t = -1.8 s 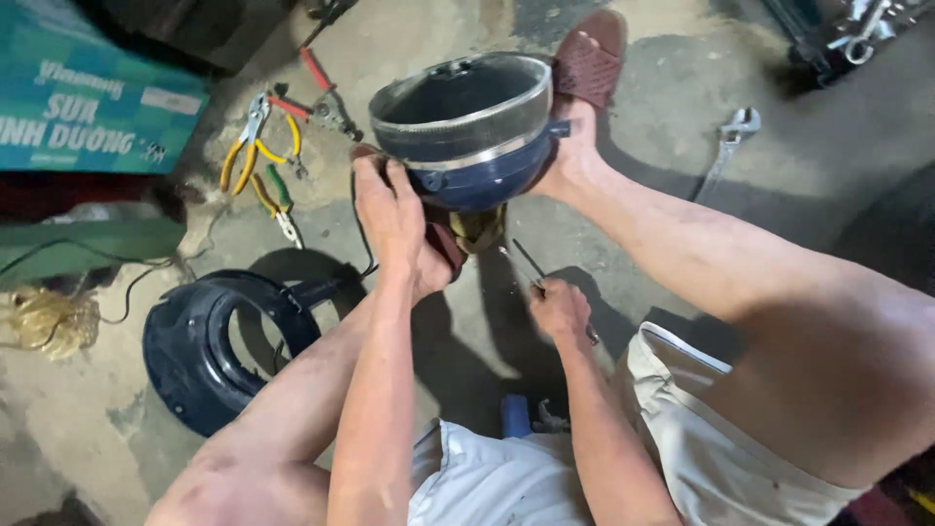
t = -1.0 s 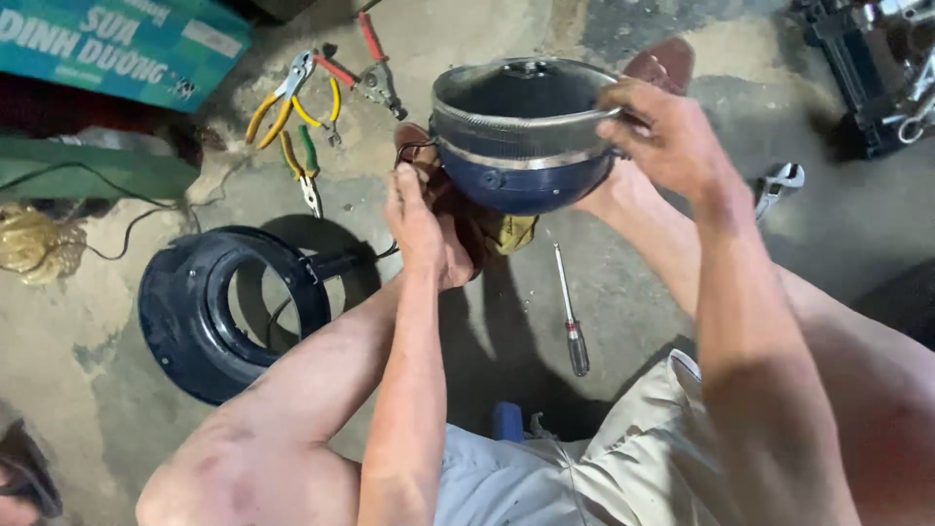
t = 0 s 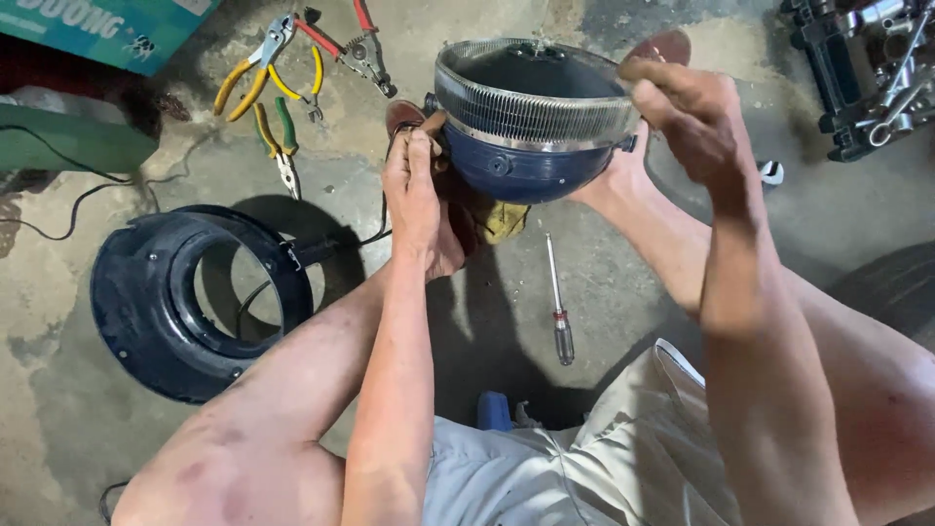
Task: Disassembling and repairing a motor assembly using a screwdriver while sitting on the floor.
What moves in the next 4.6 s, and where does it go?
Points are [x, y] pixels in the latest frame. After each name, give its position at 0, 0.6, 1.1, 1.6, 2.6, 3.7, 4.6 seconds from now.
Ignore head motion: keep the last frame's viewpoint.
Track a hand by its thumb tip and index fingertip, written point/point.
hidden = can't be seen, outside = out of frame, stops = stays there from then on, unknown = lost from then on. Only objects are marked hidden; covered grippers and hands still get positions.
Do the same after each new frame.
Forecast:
dark blue motor housing with metal grille: [535, 123] [527, 122] [547, 113] [562, 117] [553, 114] [541, 117] [545, 123]
left hand: [419, 138]/[444, 122] [406, 138]/[430, 155] [429, 130]/[439, 148] [441, 125]/[466, 113] [441, 135]/[462, 118] [431, 131]/[449, 125] [438, 66]/[438, 55]
right hand: [642, 96]/[627, 75] [604, 122]/[603, 99] [629, 119]/[608, 93] [648, 126]/[613, 91] [652, 126]/[648, 93] [571, 119]/[577, 84] [612, 94]/[591, 70]

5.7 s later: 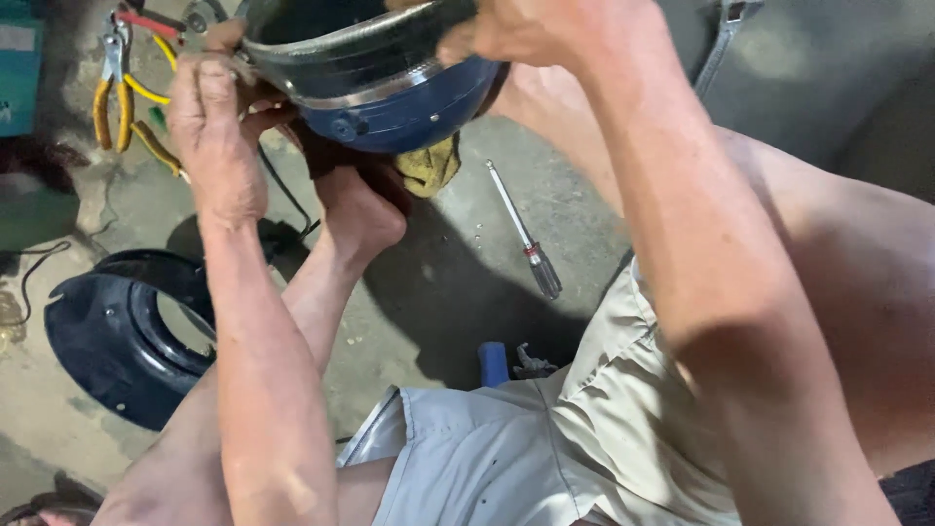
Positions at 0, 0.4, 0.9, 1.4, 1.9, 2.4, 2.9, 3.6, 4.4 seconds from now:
dark blue motor housing with metal grille: [373, 67] [370, 73] [377, 74] [362, 58] [364, 78] [352, 65] [352, 65] [358, 95] [339, 114]
left hand: [215, 69]/[238, 64] [195, 100]/[217, 72] [211, 107]/[232, 90] [312, 149]/[312, 133] [220, 89]/[226, 46] [181, 168]/[226, 163] [265, 218]/[273, 208] [269, 178]/[267, 158] [268, 172]/[267, 152]
right hand: [454, 51]/[483, 34] [441, 132]/[353, 6] [434, 121]/[367, 20] [460, 29]/outside [452, 48]/[459, 20] [479, 187]/[477, 175] [368, 193]/[356, 185] [282, 99]/[277, 32] [231, 178]/[216, 167]

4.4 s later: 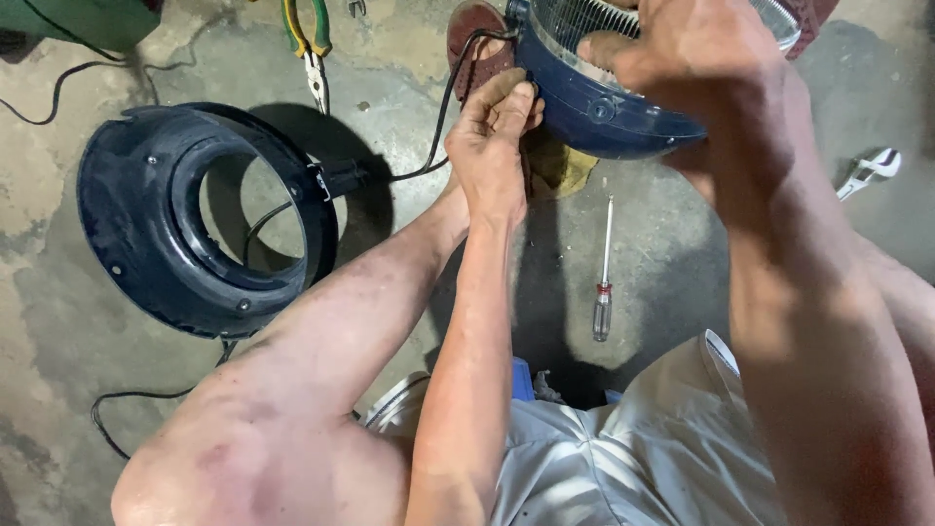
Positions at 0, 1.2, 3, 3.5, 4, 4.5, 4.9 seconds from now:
dark blue motor housing with metal grille: [621, 85] [616, 94] [658, 79] stops
left hand: [523, 96]/[519, 77] [526, 81]/[522, 62] [559, 81]/[561, 62] [561, 77]/[559, 60] [563, 74]/[560, 58] [561, 80]/[554, 71] [553, 80]/[549, 63]
right hand: [590, 90]/[606, 74] [593, 70]/[580, 50] [574, 52]/[588, 34] [584, 50]/[578, 17] [578, 51]/[574, 12] [573, 55]/[575, 17] [581, 52]/[573, 15]

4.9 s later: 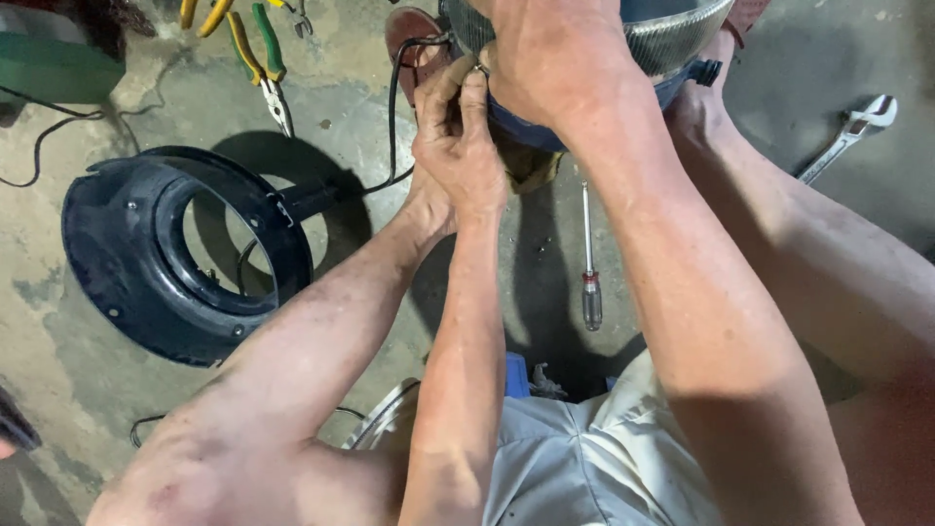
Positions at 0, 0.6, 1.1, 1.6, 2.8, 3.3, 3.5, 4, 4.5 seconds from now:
dark blue motor housing with metal grille: [595, 58] [593, 59] [591, 59] [592, 60] [552, 111] [530, 103] [626, 64] stops
screwdriver with black and red handle: [589, 266] [589, 266] [589, 266] [589, 266] [589, 266] [589, 266] [589, 266] [598, 239] [600, 238]
left hand: [480, 85]/[475, 67] [484, 82]/[473, 62] [483, 80]/[475, 59] [481, 80]/[476, 61] [511, 67]/[481, 116] [488, 114]/[486, 102] [527, 215]/[523, 203] [524, 222]/[517, 221] [558, 190]/[562, 194]

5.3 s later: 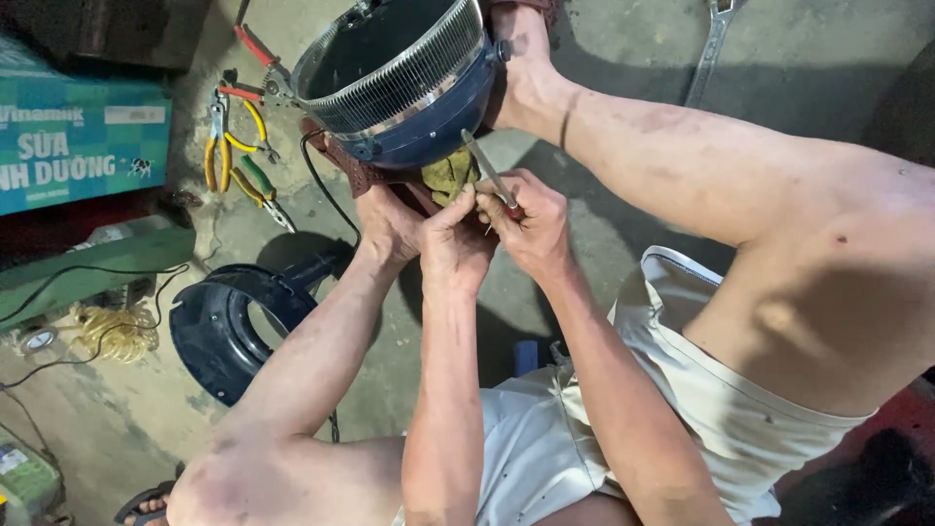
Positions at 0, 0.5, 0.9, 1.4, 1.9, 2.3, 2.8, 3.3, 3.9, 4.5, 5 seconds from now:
screwdriver with black and red handle: [507, 200] [530, 123] [510, 100] [499, 99] [495, 98] [478, 100] [484, 102] [476, 97] [488, 96] [496, 92] [498, 96]
left hand: [467, 186]/[468, 190] [441, 153]/[366, 121] [442, 142]/[383, 98] [443, 141]/[389, 100] [443, 144]/[393, 99] [445, 142]/[394, 97] [444, 140]/[390, 97] [449, 140]/[396, 99] [413, 117]/[398, 74] [444, 123]/[421, 64] [442, 118]/[426, 65]
right hand: [484, 194]/[480, 188] [495, 127]/[496, 117] [477, 104]/[475, 99] [467, 104]/[466, 96] [466, 100]/[467, 93] [459, 104]/[470, 82] [465, 101]/[470, 88] [464, 95]/[475, 79] [464, 98]/[470, 94] [473, 105]/[474, 105] [472, 106]/[474, 107]

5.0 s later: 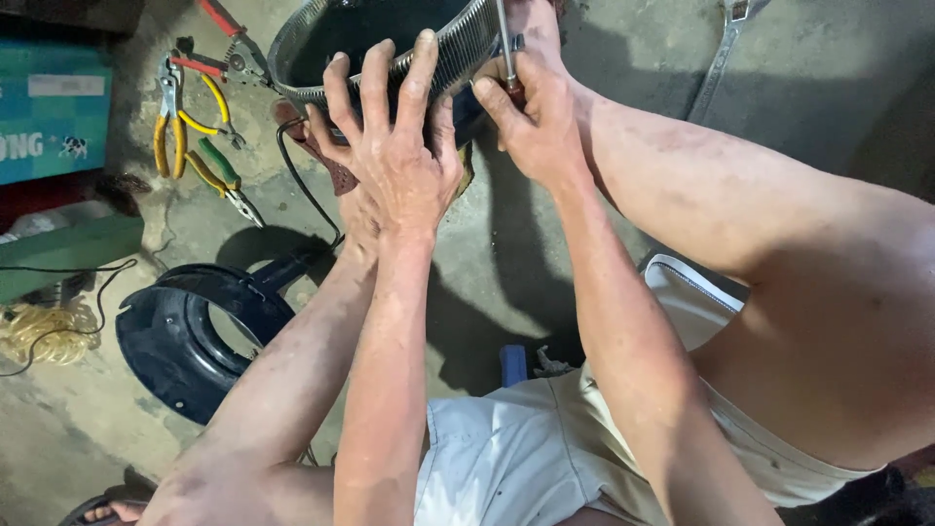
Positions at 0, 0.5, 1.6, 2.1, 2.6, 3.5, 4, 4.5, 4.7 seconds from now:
dark blue motor housing with metal grille: [387, 61] [384, 67] [354, 78] [362, 78] stops
screwdriver with black and red handle: [511, 77] [489, 107] [465, 160] [502, 252] [484, 295] [443, 391] [449, 352] [476, 341] [479, 342]
left hand: [448, 102]/[433, 41] [451, 98]/[429, 45] [354, 153]/[281, 103] [372, 202]/[407, 188] [458, 308]/[467, 316] [346, 167]/[355, 171] [270, 330]/[255, 322] [304, 320]/[299, 306] [309, 319]/[302, 305]
right hand: [482, 89]/[485, 90] [466, 104]/[471, 92] [414, 183]/[412, 171] [460, 256]/[458, 246] [401, 351]/[410, 308] [476, 439]/[438, 370] [522, 381]/[509, 335] [546, 373]/[540, 326] [551, 372]/[548, 329]

